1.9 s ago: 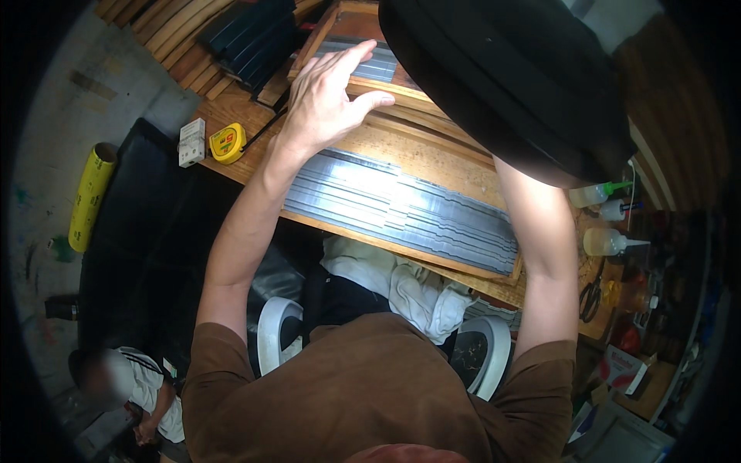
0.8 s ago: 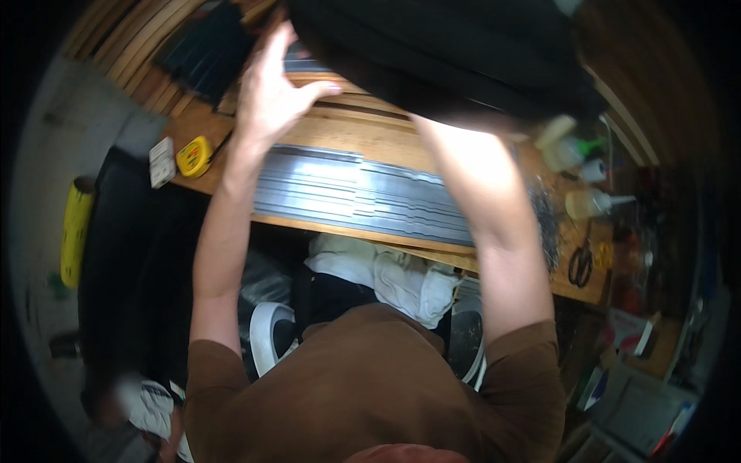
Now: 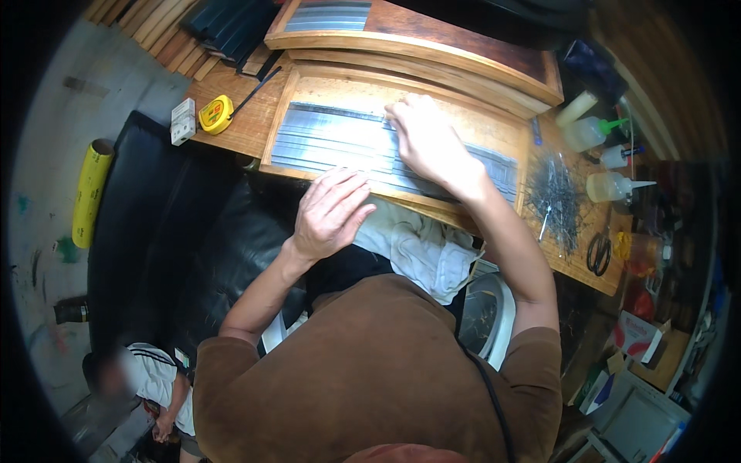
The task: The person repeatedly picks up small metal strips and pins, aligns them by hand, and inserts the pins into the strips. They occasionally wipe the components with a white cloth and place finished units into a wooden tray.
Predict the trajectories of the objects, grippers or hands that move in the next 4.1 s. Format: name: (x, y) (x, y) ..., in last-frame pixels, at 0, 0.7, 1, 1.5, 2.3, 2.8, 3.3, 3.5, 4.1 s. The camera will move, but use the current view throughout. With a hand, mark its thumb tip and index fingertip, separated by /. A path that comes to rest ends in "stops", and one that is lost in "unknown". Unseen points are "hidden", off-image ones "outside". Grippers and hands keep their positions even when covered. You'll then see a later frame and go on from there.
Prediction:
bundle of thin metal strips: hidden (367, 144) (360, 164) (387, 224) (429, 246) (427, 262) (423, 267) (424, 270) (426, 275)
left hand: (368, 205)/(366, 187) (370, 189)/(366, 175) (364, 153)/(360, 116) (396, 219)/(402, 218) (438, 247)/(439, 244) (438, 261)/(441, 239) (437, 265)/(440, 244) (436, 268)/(441, 251) (440, 270)/(446, 254)
right hand: (395, 122)/(391, 111) (363, 112)/(378, 120) (352, 142)/(358, 135) (396, 272)/(391, 262) (411, 280)/(413, 271) (547, 276)/(503, 237) (546, 268)/(504, 232) (546, 266)/(504, 229) (542, 256)/(498, 229)

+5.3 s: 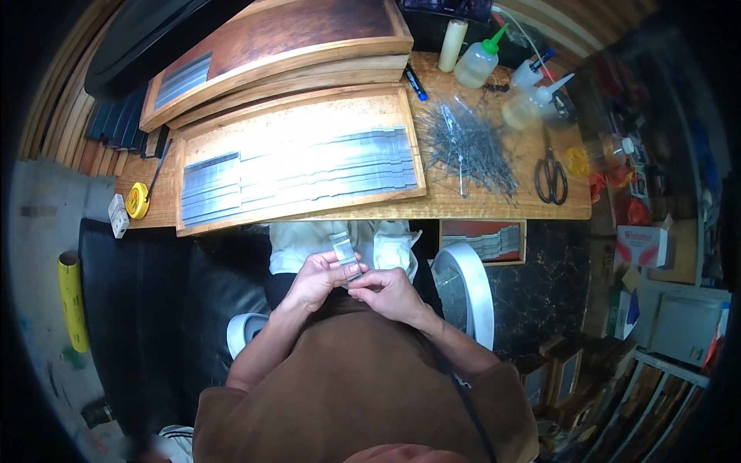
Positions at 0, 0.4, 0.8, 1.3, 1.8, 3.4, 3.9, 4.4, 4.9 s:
bundle of thin metal strips: (346, 257) (343, 258) (347, 262) (352, 267) (356, 271) hidden (334, 244) stops
white cloth: (389, 249) (384, 264) (373, 267) (369, 268) (383, 267) (356, 267) (363, 269) (360, 268) (358, 265)
left hand: (354, 264)/(357, 255) (350, 261)/(352, 259) (370, 274)/(373, 265) (370, 283)/(374, 270) (361, 285)/(364, 279) (341, 243)/(351, 236) (346, 245)/(350, 240) stops
right hand: (353, 291)/(349, 285) (396, 242)/(407, 231) (369, 266)/(366, 248) (359, 262)/(359, 252) (377, 233)/(371, 233) (350, 251)/(354, 239) (364, 259)/(355, 243) (368, 258)/(355, 243) (355, 256)/(354, 242)

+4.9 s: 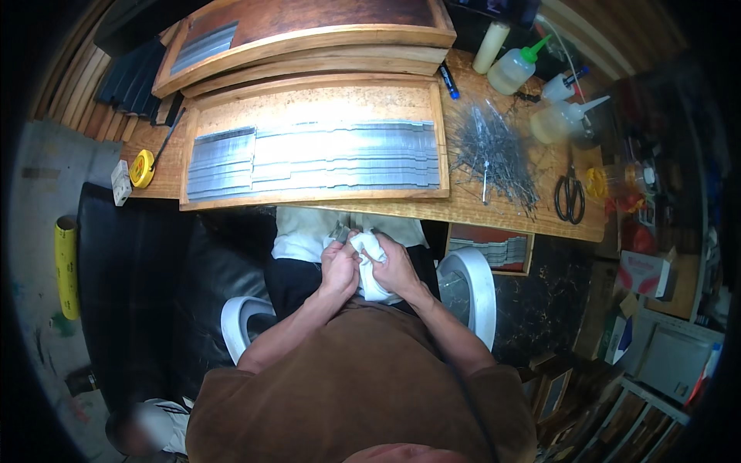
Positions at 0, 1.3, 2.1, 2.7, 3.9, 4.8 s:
bundle of thin metal strips: (343, 237) (370, 248) (379, 244) (385, 219) (368, 243) (340, 266)
white cloth: (370, 262) (355, 232) stops
left hand: (355, 238)/(357, 237) (376, 243)/(384, 247) (382, 240)/(388, 240) (385, 220)/(404, 210) (373, 255)/(377, 252) (350, 270)/(357, 259)
right hand: (363, 250)/(364, 235) (371, 291)/(370, 281) (364, 283)/(361, 274) (385, 232)/(386, 202) (364, 246)/(362, 238) (343, 270)/(340, 256)

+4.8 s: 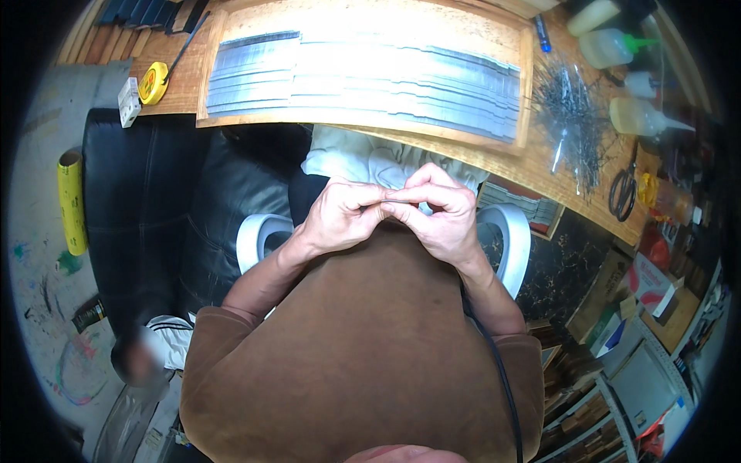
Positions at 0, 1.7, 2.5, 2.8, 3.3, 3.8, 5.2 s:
bundle of thin metal strips: (383, 203) (378, 202) (382, 202) (387, 196) (415, 170) (452, 157) hidden
left hand: (393, 207)/(402, 196) (393, 211)/(398, 200) (395, 211)/(400, 200) (400, 208)/(406, 197) (426, 182)/(433, 175) (451, 159)/(476, 149) (393, 210)/(397, 206)
right hand: (388, 208)/(388, 192) (393, 206)/(397, 199) (397, 203)/(402, 197) (406, 197)/(411, 195) (569, 139)/(572, 139) (463, 161)/(463, 146) (387, 205)/(385, 194)

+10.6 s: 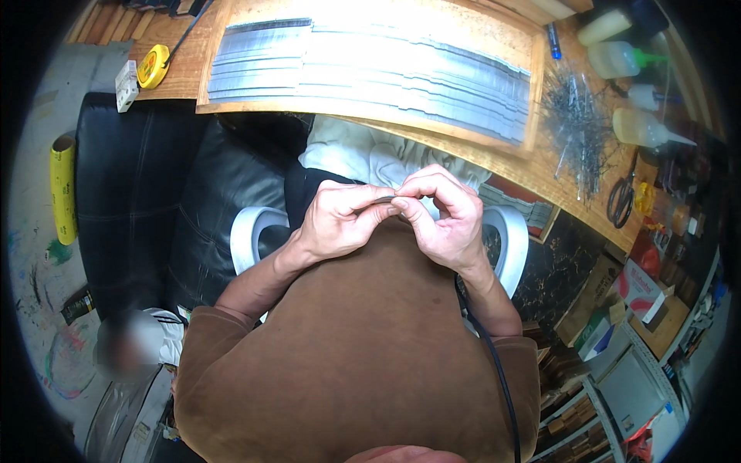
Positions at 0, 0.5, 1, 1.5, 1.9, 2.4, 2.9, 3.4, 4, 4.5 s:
bundle of thin metal strips: (383, 200) (375, 186) (429, 166) (445, 153) (424, 209) (412, 183) (404, 200) (410, 181) (403, 197) (409, 183)
left hand: (396, 209)/(402, 196) (394, 190)/(401, 182) (437, 178)/(450, 160) (445, 154)/(471, 147) (438, 202)/(443, 203) (423, 182)/(426, 188) (408, 202)/(409, 203) (421, 176)/(428, 179) (417, 192)/(422, 193) (416, 187)/(424, 186)
right hand: (397, 201)/(403, 196) (440, 183)/(445, 184) (453, 175)/(457, 167) (454, 158)/(459, 142) (431, 179)/(429, 183) (420, 162)/(412, 165) (405, 173)/(405, 174) (420, 157)/(411, 164) (408, 170)/(404, 165) (409, 172)/(406, 164)

